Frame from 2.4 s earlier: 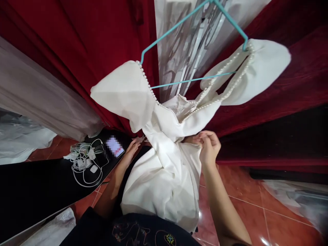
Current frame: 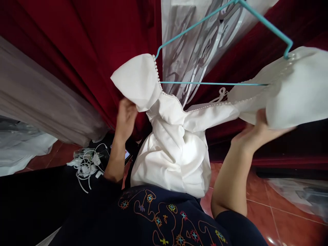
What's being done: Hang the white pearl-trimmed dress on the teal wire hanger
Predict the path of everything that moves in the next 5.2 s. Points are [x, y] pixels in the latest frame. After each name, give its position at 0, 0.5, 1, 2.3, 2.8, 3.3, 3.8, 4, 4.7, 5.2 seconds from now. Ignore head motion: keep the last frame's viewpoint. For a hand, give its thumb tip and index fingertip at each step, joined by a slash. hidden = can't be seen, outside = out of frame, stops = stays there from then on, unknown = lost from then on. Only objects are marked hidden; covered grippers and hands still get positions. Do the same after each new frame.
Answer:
white pearl-trimmed dress: [177, 139] [169, 141] [172, 141] [184, 137] [179, 137] [183, 136] [189, 138] [188, 136] [187, 137] [183, 136]
teal wire hanger: [213, 83] [205, 84] [201, 85] [206, 83] [204, 86] [208, 87] [203, 85] [197, 85] [202, 81] [205, 84]
left hand: [140, 113]/[134, 101] [148, 70]/[156, 61] [139, 93]/[139, 91] [156, 75]/[158, 77] [118, 75]/[119, 67] [173, 67]/[171, 54] [176, 74]/[179, 84] [172, 74]/[175, 84] [176, 81]/[184, 84] [162, 66]/[160, 46]

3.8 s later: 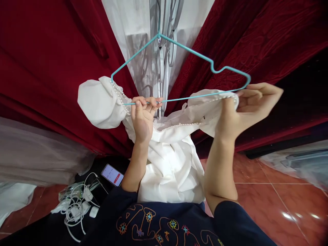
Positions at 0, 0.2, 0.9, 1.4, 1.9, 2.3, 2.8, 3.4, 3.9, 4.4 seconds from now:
white pearl-trimmed dress: [169, 149] [170, 146] [165, 151] [160, 151] [161, 150] [161, 149] [162, 149] [162, 148] [162, 151] [160, 154]
teal wire hanger: [164, 101] [160, 102] [162, 98] [167, 99] [164, 100] [161, 100] [157, 100] [161, 98] [164, 99] [169, 100]
left hand: [137, 97]/[144, 104] [134, 98]/[140, 106] [139, 104]/[149, 104] [124, 93]/[116, 79] [102, 104]/[101, 105] [124, 121]/[122, 116] [119, 119]/[120, 129] [113, 106]/[109, 119] [122, 116]/[121, 107] [79, 83]/[82, 76]
right hand: [229, 95]/[241, 93] [245, 80]/[259, 81] [164, 106]/[164, 99] [168, 100]/[168, 106] [167, 100]/[168, 104] [167, 100]/[166, 103] [200, 74]/[199, 62] [270, 65]/[248, 76] [184, 98]/[180, 100] [184, 102]/[180, 104]

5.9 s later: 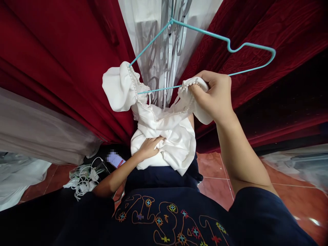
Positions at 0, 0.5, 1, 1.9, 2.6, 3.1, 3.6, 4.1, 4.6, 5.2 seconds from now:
white pearl-trimmed dress: [165, 133] [164, 129] [166, 142] [165, 138] [162, 134] [165, 134] [160, 135] stops
teal wire hanger: [178, 87] [177, 87] [179, 84] [179, 86] [179, 85] [166, 83] [166, 85] [166, 89] [166, 89] [165, 87]
left hand: [157, 150]/[165, 143] [172, 145]/[170, 131] unknown
right hand: [189, 87]/[190, 89] [188, 84]/[190, 89] [189, 83]/[194, 88] [190, 82]/[191, 89] [213, 83]/[216, 76] [250, 54]/[255, 43] [199, 65]/[203, 59] [168, 91]/[165, 90] [167, 91]/[164, 90] [209, 65]/[219, 36]

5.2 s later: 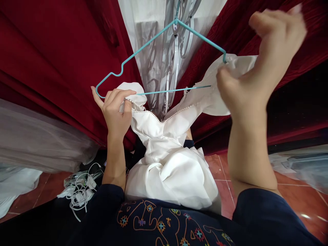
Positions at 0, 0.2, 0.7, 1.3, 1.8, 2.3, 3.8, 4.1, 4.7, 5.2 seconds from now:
teal wire hanger: [169, 91] [169, 92] [175, 90] [174, 93] [179, 93] [179, 90] [170, 91] stops
left hand: [127, 101]/[137, 97] [127, 101]/[136, 97] [129, 102]/[138, 99] [93, 101]/[89, 95] [118, 68]/[124, 60] [131, 68]/[143, 61] [118, 87]/[124, 72] [86, 79]/[96, 61] [110, 102]/[100, 74] [113, 105]/[123, 100]
right hand: [217, 69]/[229, 38] [235, 60]/[227, 53] [282, 90]/[277, 74] [188, 93]/[186, 99] [189, 95]/[186, 99] [234, 88]/[237, 81] [175, 92]/[172, 93] [175, 93]/[172, 94] [176, 92]/[173, 94] [232, 62]/[224, 50]

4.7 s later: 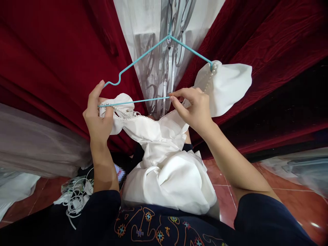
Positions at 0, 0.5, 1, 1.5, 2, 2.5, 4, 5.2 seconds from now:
left hand: [110, 107]/[100, 82] [112, 111]/[122, 106] [113, 110]/[121, 106] [103, 118]/[83, 111] [93, 79]/[95, 63] [81, 93]/[75, 68] [126, 73]/[140, 59] [118, 118]/[119, 114]
right hand: [172, 98]/[170, 100] [224, 70]/[216, 60] [227, 102]/[223, 97] [200, 100]/[192, 97] [201, 103]/[194, 99] [200, 102]/[192, 97] [218, 65]/[219, 58] [167, 100]/[169, 101]

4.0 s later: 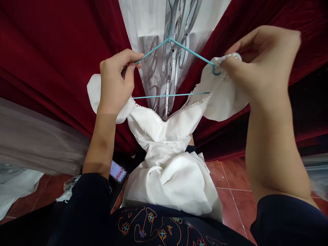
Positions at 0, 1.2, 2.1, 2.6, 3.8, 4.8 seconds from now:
white pearl-trimmed dress: [164, 147] [164, 148] [162, 148] [163, 150] [167, 149] [171, 145]
teal wire hanger: [169, 95] [168, 99] [171, 98] [173, 96] [175, 99] [168, 100]
left hand: [131, 73]/[145, 60] [121, 118]/[123, 114] [133, 109]/[141, 101] [134, 108]/[140, 100] [141, 79]/[126, 33] [149, 95]/[151, 105]
right hand: [223, 66]/[223, 59] [171, 100]/[173, 101] [249, 76]/[246, 69] [207, 106]/[203, 99] [193, 101]/[190, 99] [250, 79]/[260, 72]

